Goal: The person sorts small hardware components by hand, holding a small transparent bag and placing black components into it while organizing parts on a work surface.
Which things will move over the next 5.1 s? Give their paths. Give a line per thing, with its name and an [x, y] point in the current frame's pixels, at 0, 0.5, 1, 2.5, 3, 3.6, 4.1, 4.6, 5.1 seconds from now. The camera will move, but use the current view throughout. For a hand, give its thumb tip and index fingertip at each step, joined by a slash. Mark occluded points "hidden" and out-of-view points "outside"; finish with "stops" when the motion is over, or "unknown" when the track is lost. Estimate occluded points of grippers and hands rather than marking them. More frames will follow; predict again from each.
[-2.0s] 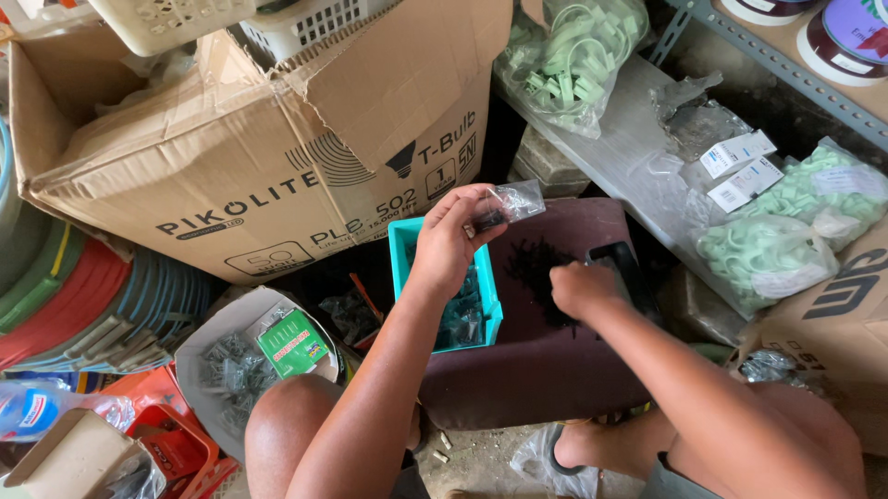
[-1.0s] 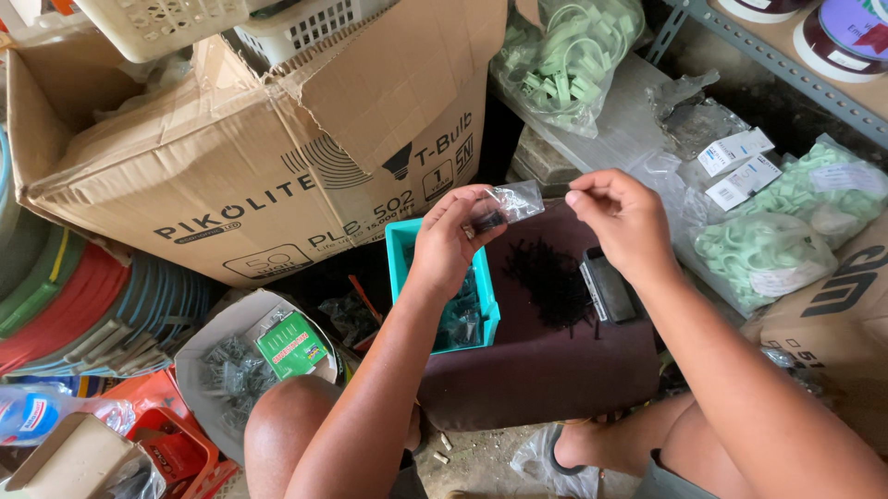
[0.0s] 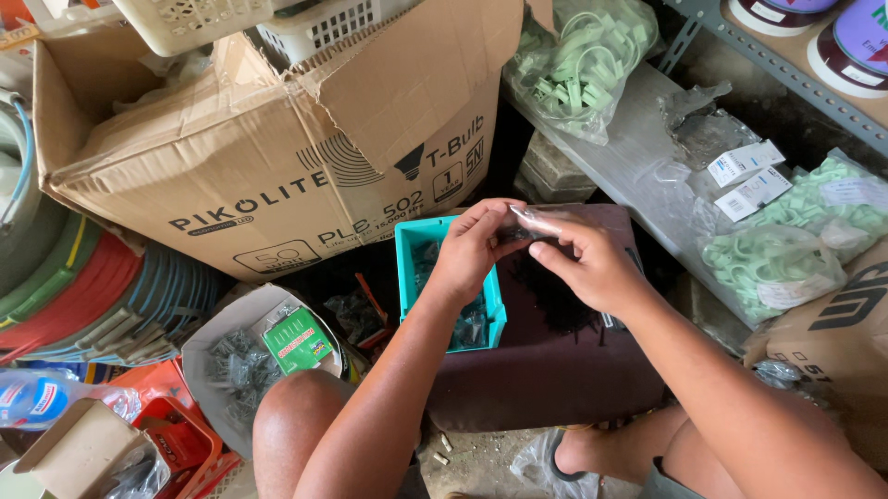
small transparent plastic bag: [527, 225] [534, 222] [519, 210] [532, 206] [539, 201] [548, 203] [540, 203] [532, 198] [533, 199]
left hand: [501, 205]/[521, 201] [500, 203]/[519, 201] [482, 198]/[500, 194] [492, 193]/[509, 190] [500, 188]/[516, 185] [517, 189]/[534, 185] [510, 189]/[529, 186] [495, 186]/[511, 184] [494, 185]/[512, 182]
right hand: [523, 247]/[516, 218] [538, 245]/[539, 226] [565, 221]/[566, 216] [602, 196]/[603, 181] [589, 196]/[592, 178] [545, 215]/[541, 191] [559, 220]/[558, 211] [552, 229]/[553, 227] [530, 285]/[534, 291]

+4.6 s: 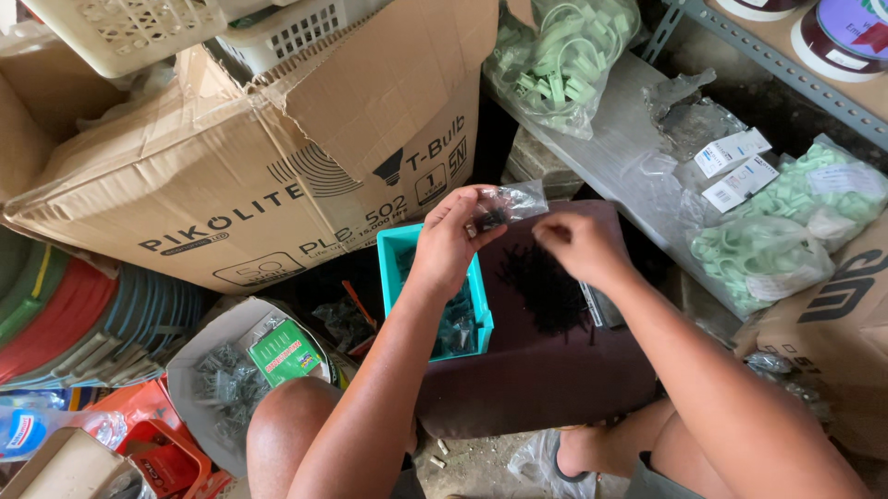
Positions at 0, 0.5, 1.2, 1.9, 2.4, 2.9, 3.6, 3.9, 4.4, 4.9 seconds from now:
small transparent plastic bag: [511, 204] [512, 205] [513, 204] [514, 209] [515, 215] [521, 215] [512, 256] [513, 276] stops
left hand: [472, 193]/[489, 190] [472, 193]/[489, 189] [470, 193]/[489, 188] [480, 197]/[497, 193] [483, 197]/[501, 195] [485, 200]/[502, 196] [489, 205]/[512, 217] [503, 221]/[525, 237] stops
right hand: [535, 233]/[537, 229] [518, 286]/[523, 292] [528, 256]/[530, 260] [545, 206]/[537, 190] [524, 234]/[514, 217] [532, 225]/[529, 213] [551, 215]/[547, 218] [530, 283]/[538, 261] [522, 285]/[524, 284] [519, 275]/[528, 285]

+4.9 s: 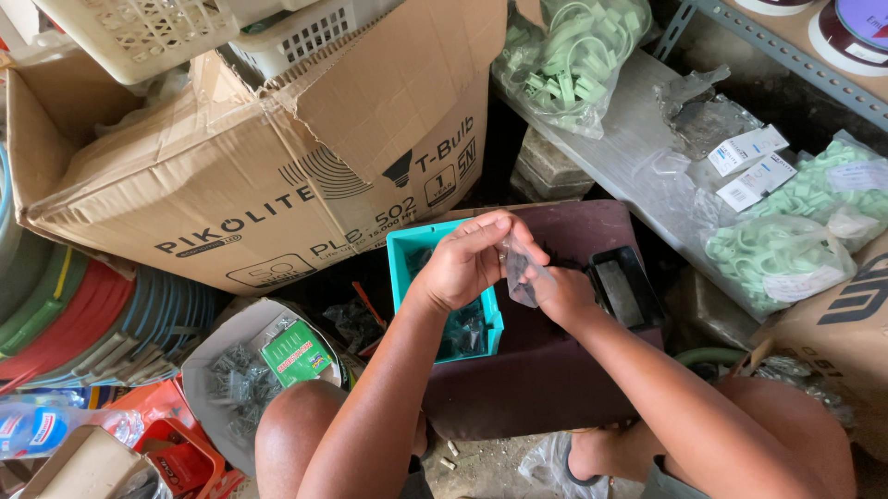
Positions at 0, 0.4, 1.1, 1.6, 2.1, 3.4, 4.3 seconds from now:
small transparent plastic bag: [524, 272] [525, 270] [522, 266] [524, 215] [526, 212] [510, 213] [511, 214]
small black screw: hidden hidden [572, 209] [570, 188] [559, 198] hidden hidden
left hand: [508, 220]/[530, 236] [506, 219]/[528, 234] [503, 218]/[525, 233] [485, 203]/[502, 199] [488, 201]/[508, 195] [471, 203]/[489, 194] [474, 203]/[491, 196]
right hand: [528, 276]/[537, 286] [518, 271]/[523, 267] [554, 212]/[553, 213] [585, 197]/[587, 187] [567, 202]/[573, 190] [541, 240]/[541, 236] [529, 293]/[531, 295]

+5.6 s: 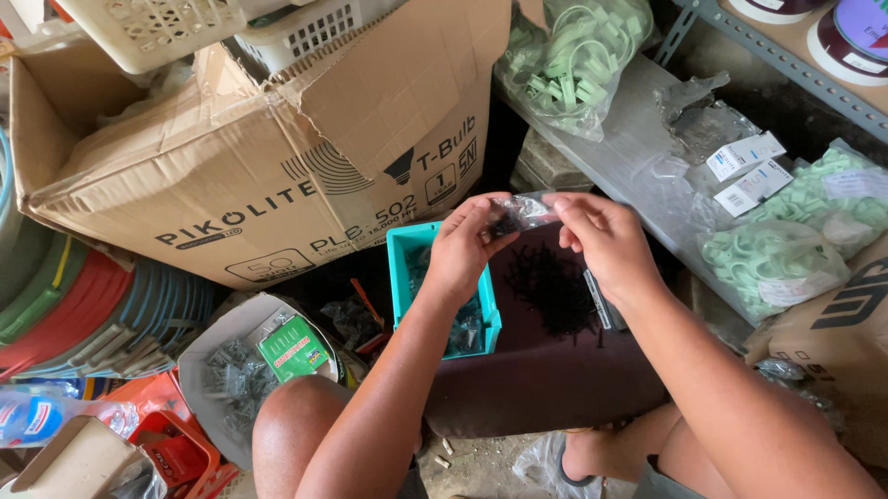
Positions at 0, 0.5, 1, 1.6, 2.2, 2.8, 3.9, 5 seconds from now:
left hand: [483, 204]/[502, 197] [490, 204]/[511, 198] [472, 201]/[489, 191] [478, 199]/[493, 195] [467, 194]/[485, 190] [481, 200]/[497, 195] [470, 199]/[487, 191] [467, 196]/[484, 191]
right hand: [559, 204]/[548, 199] [530, 229]/[520, 210] [540, 236]/[539, 230] [530, 295]/[526, 297] [561, 196]/[551, 189] [557, 201]/[549, 192] [535, 255]/[532, 251] [578, 204]/[569, 181]

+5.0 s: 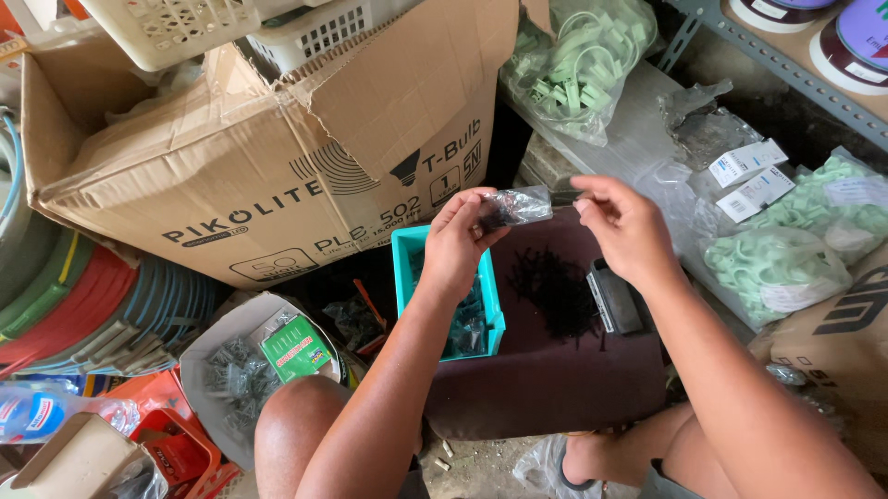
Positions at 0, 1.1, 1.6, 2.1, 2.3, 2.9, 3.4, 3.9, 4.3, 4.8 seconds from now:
left hand: [474, 197]/[491, 192] [490, 206]/[509, 201] [475, 198]/[491, 191] [477, 200]/[492, 192] [477, 200]/[493, 194] [477, 200]/[492, 193] [471, 198]/[487, 190] [476, 200]/[492, 191] [488, 203]/[504, 196] [493, 206]/[511, 198]
right hand: [585, 206]/[576, 184] [523, 228]/[518, 200] [558, 217]/[555, 212] [529, 293]/[525, 295] [521, 292]/[514, 287] [540, 287]/[535, 284] [539, 233]/[537, 225] [582, 204]/[587, 185] [559, 210]/[549, 198] [554, 219]/[550, 204]

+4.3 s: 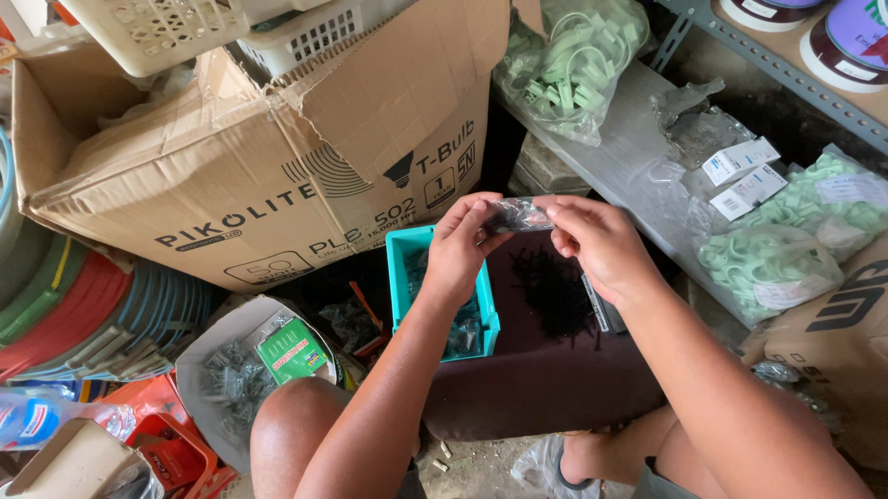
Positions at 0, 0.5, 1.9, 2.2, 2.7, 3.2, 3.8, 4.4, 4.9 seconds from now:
right hand: [550, 209]/[541, 197] [546, 218]/[542, 203] [546, 310]/[551, 320] [547, 313]/[549, 325] [537, 296]/[541, 302] [568, 201]/[568, 190] [560, 202]/[554, 192] [521, 229]/[518, 208] [538, 232]/[539, 225]

